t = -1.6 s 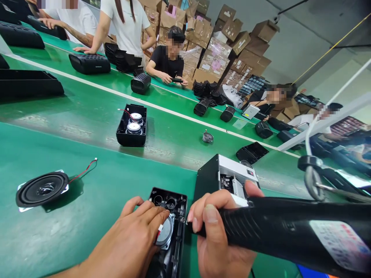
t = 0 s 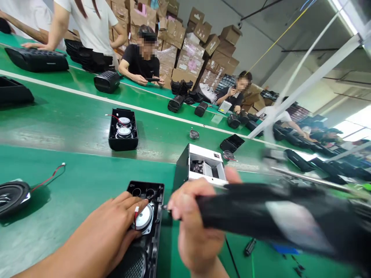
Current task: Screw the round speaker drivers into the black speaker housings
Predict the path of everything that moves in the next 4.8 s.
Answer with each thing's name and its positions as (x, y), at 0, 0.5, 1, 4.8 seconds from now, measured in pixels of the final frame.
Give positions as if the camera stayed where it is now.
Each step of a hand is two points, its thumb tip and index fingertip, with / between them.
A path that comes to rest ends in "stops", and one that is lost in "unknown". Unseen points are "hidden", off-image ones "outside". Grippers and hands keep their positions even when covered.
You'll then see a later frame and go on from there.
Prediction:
black electric screwdriver: (272, 216) (297, 224) (228, 254) (315, 227)
black speaker housing: (141, 230) (145, 235) (144, 242) hidden
round speaker driver: (142, 217) (144, 223) (145, 225) (141, 226)
left hand: (133, 225)/(148, 216) (132, 234)/(152, 219) (134, 240)/(151, 220) unknown
right hand: (186, 192)/(213, 178) (224, 194)/(259, 187) (198, 239)/(197, 268) (230, 199)/(260, 188)

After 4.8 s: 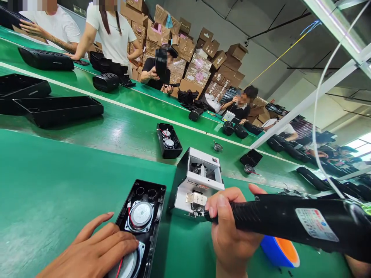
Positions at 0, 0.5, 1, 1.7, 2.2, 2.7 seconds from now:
black electric screwdriver: (287, 219) (246, 242) (214, 236) (215, 231) (207, 229) (200, 228)
round speaker driver: hidden outside (120, 268) (123, 264) (127, 264) (128, 266)
right hand: (220, 194)/(246, 187) (216, 221)/(235, 212) (172, 231)/(200, 205) (161, 225)/(182, 206) unknown

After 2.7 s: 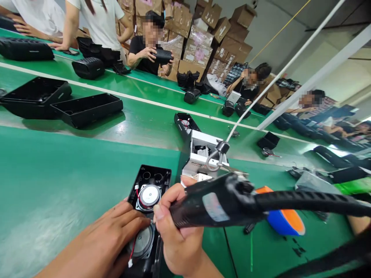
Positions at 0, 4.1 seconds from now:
black electric screwdriver: (206, 204) (235, 239)
black speaker housing: (147, 220) (114, 239)
round speaker driver: (141, 239) (142, 222)
left hand: (124, 252)/(151, 228) (116, 260)/(147, 226)
right hand: (164, 207)/(185, 184) (195, 235)/(198, 247)

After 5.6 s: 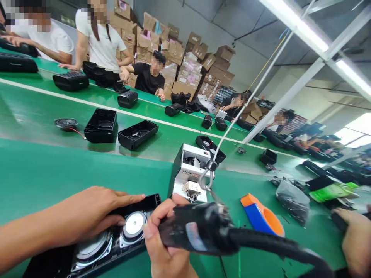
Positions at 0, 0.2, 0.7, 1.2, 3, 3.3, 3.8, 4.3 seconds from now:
black electric screwdriver: (191, 229) (270, 225) (252, 186) hidden hidden (263, 212) (250, 185) (213, 231)
black speaker housing: (107, 241) (107, 238) (137, 236) (139, 244) (138, 243) (139, 237) (138, 241) (137, 249)
round speaker driver: (93, 246) (90, 249) (125, 265) (126, 268) stops
round speaker driver: (134, 226) (133, 227) (140, 221) stops
left hand: (115, 209)/(144, 200) (112, 205)/(143, 197) (112, 231)/(136, 203) (115, 238)/(143, 206) (117, 233)/(141, 208) (116, 231)/(135, 209) (116, 231)/(138, 208) (113, 235)/(141, 207)
right hand: (153, 224)/(176, 199) (198, 203)/(234, 184) (202, 179)/(222, 171) unknown

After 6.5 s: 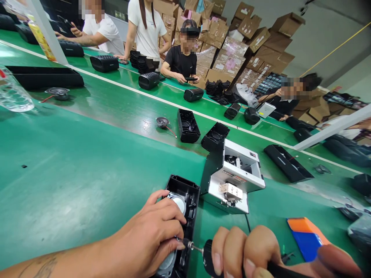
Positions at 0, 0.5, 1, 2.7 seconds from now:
left hand: (179, 238)/(179, 250) (177, 238)/(179, 250) outside/(195, 209) unknown

